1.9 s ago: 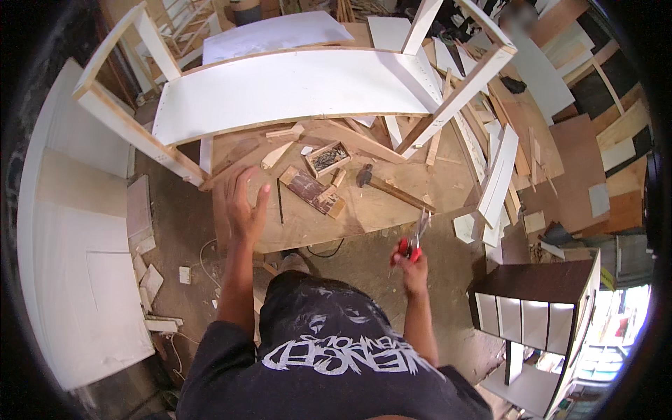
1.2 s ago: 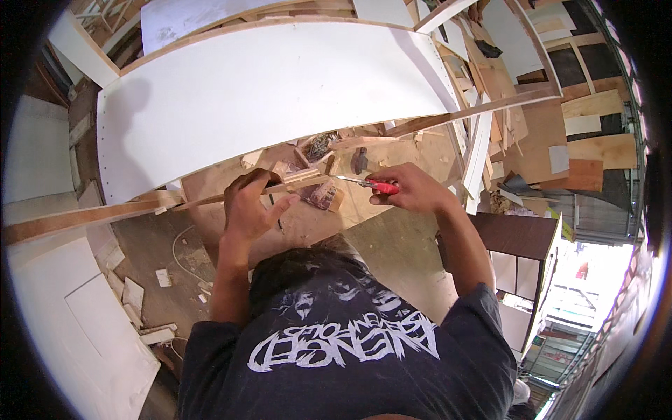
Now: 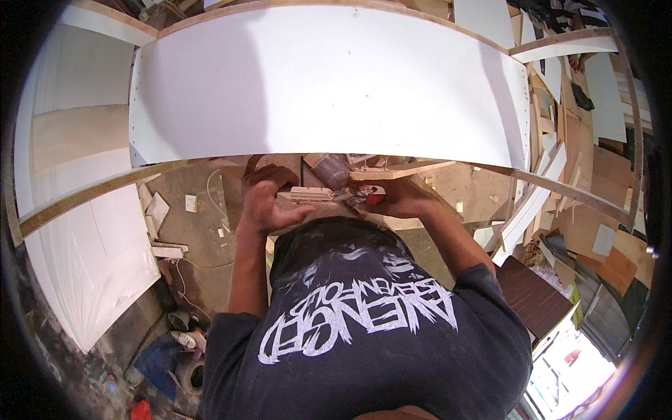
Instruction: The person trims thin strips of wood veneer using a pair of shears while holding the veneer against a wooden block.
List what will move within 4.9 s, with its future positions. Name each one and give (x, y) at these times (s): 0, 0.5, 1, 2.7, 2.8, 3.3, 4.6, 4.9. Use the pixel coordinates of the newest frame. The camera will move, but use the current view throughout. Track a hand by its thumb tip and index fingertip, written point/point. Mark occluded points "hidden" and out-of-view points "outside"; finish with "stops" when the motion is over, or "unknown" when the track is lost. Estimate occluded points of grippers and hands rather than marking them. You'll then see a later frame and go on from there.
red-handled shears: (359, 195) (359, 200) (357, 203) (339, 227) (337, 227) (366, 218) (390, 194) (388, 194)
left hand: (312, 208)/(292, 182) (317, 206)/(296, 185) (315, 191)/(305, 180) (305, 182)/(293, 161) (306, 181)/(294, 160) (313, 175)/(301, 159) (299, 194)/(292, 179) (295, 206)/(295, 197)
right hand: (361, 212)/(352, 179) (355, 216)/(357, 196) (352, 219)/(358, 208) (327, 231)/(335, 219) (326, 230)/(334, 219) (354, 216)/(369, 210) (380, 198)/(399, 179) (377, 189)/(396, 172)

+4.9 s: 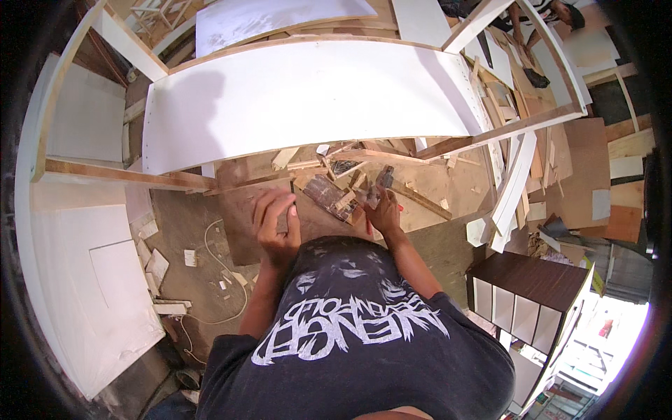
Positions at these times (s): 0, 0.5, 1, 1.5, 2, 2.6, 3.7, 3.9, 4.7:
left hand: (291, 205)/(290, 195) (320, 223)/(322, 220) (354, 240)/(353, 239) (421, 256)/(421, 255) (466, 235)/(465, 236) (493, 222)/(491, 222) (520, 206)/(519, 207) (521, 200)/(518, 201) (523, 220)/(520, 219)
right hand: (364, 205)/(378, 186) (369, 222)/(387, 208) (399, 255)/(411, 249) (440, 276)/(439, 272) (470, 261)/(468, 256) (503, 231)/(499, 228) (531, 209)/(527, 206) (528, 196)/(524, 193) (514, 167)/(507, 169)

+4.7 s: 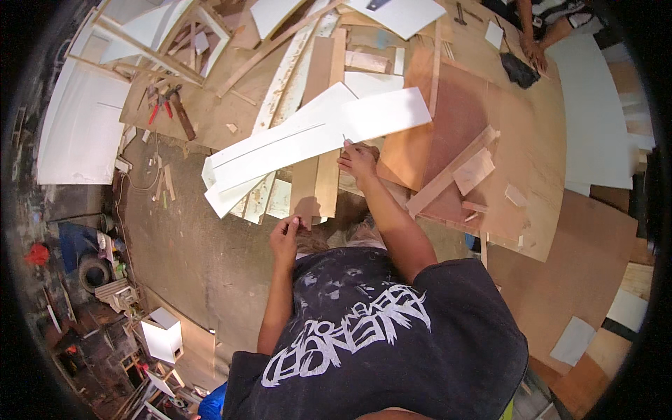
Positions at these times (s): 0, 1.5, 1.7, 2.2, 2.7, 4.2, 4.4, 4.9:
red-handled shears: (161, 102) (161, 102) (161, 102) (155, 111) (126, 91) (135, 91) stops
left hand: (295, 218)/(300, 217) (128, 171)/(133, 170) (120, 135)/(125, 133) (115, 82)/(111, 75) (123, 80)/(124, 76) (111, 76)/(122, 79) (114, 78)/(124, 82) (112, 80)/(122, 84)
right hand: (346, 143)/(345, 149) (169, 123)/(179, 108) (171, 115)/(182, 105) (159, 125)/(169, 122) (122, 107)/(138, 101) (139, 99)/(145, 94) (135, 99)/(140, 94) (135, 105)/(139, 99)

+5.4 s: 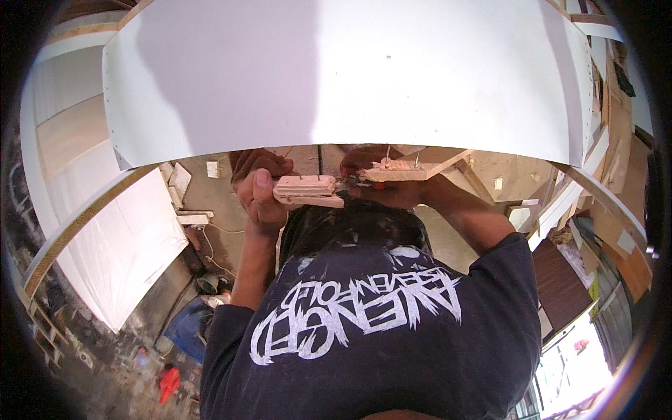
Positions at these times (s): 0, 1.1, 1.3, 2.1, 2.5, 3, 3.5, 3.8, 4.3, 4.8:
red-handled shears: (357, 184) (369, 193) (388, 186) (371, 161) (375, 166) (370, 165) (368, 174) (368, 173) (375, 168) (376, 177)
left hand: (264, 174)/(280, 165) (260, 155)/(284, 157) (262, 158)/(287, 163) (270, 159)/(291, 163) (323, 197)/(295, 170) (328, 201)/(295, 178) (328, 198)/(294, 176) (329, 197)/(298, 175) stops
right hand: (349, 191)/(345, 177) (357, 213)/(361, 206) (366, 205)/(365, 201) (374, 177)/(374, 163) (380, 172)/(389, 152) (377, 166)/(384, 157) (383, 179)/(382, 157) (381, 184)/(380, 158) (386, 169)/(381, 148) (398, 188)/(395, 155)

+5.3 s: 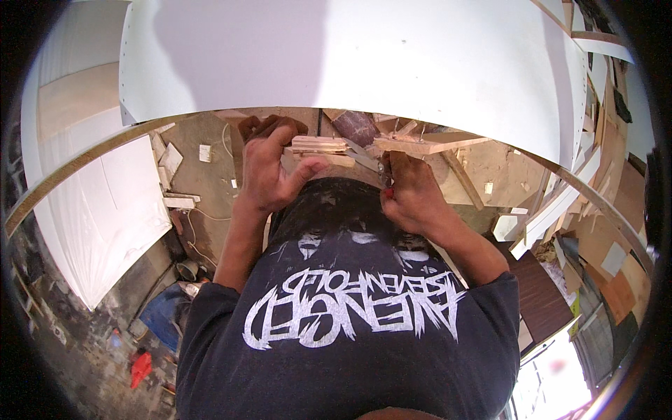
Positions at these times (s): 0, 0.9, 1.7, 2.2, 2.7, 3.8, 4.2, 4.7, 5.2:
red-handled shears: (376, 166) (405, 187) (326, 205) (353, 196) (346, 177) (262, 140) (255, 152) (248, 162) (248, 170)
left hand: (326, 163)/(299, 139) (318, 167)/(300, 134) (303, 238)/(311, 163) (324, 216)/(333, 205) (343, 202)/(350, 184) (232, 156)/(247, 133) (221, 164)/(235, 148) (216, 177)/(237, 149) (221, 179)/(234, 156)
right hand: (392, 190)/(386, 153) (397, 209)/(396, 179) (311, 203)/(322, 180) (332, 214)/(357, 195) (374, 221)/(392, 191) (343, 148)/(352, 135) (338, 163)/(348, 152) (325, 169)/(338, 162) (321, 176)/(336, 164)

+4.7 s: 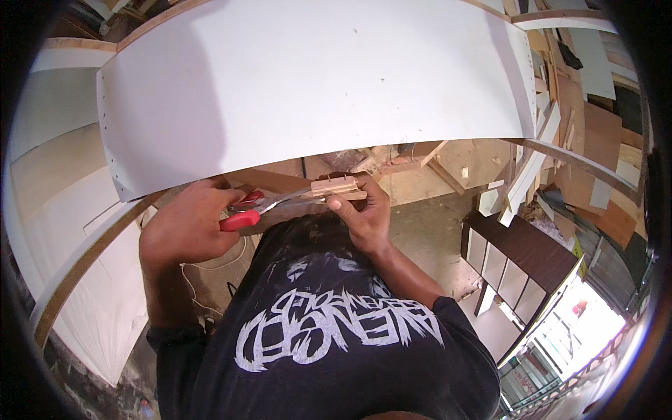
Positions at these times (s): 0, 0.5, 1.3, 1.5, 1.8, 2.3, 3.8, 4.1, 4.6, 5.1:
left hand: (234, 229)/(245, 198) (239, 230)/(243, 205) (230, 233)/(234, 219) (225, 232)/(229, 220) (226, 234)/(229, 220) (220, 234)/(227, 215) (215, 228)/(226, 211) (215, 220)/(226, 205) (214, 222)/(222, 211) (219, 240)/(226, 228)
right hand: (329, 198)/(337, 189) (326, 205)/(334, 191) (321, 210)/(323, 191) (321, 206)/(322, 187) (321, 205)/(321, 188) (322, 207)/(325, 188) (317, 200)/(325, 178) (318, 199)/(325, 178) (319, 198)/(326, 179) (316, 196)/(323, 172)

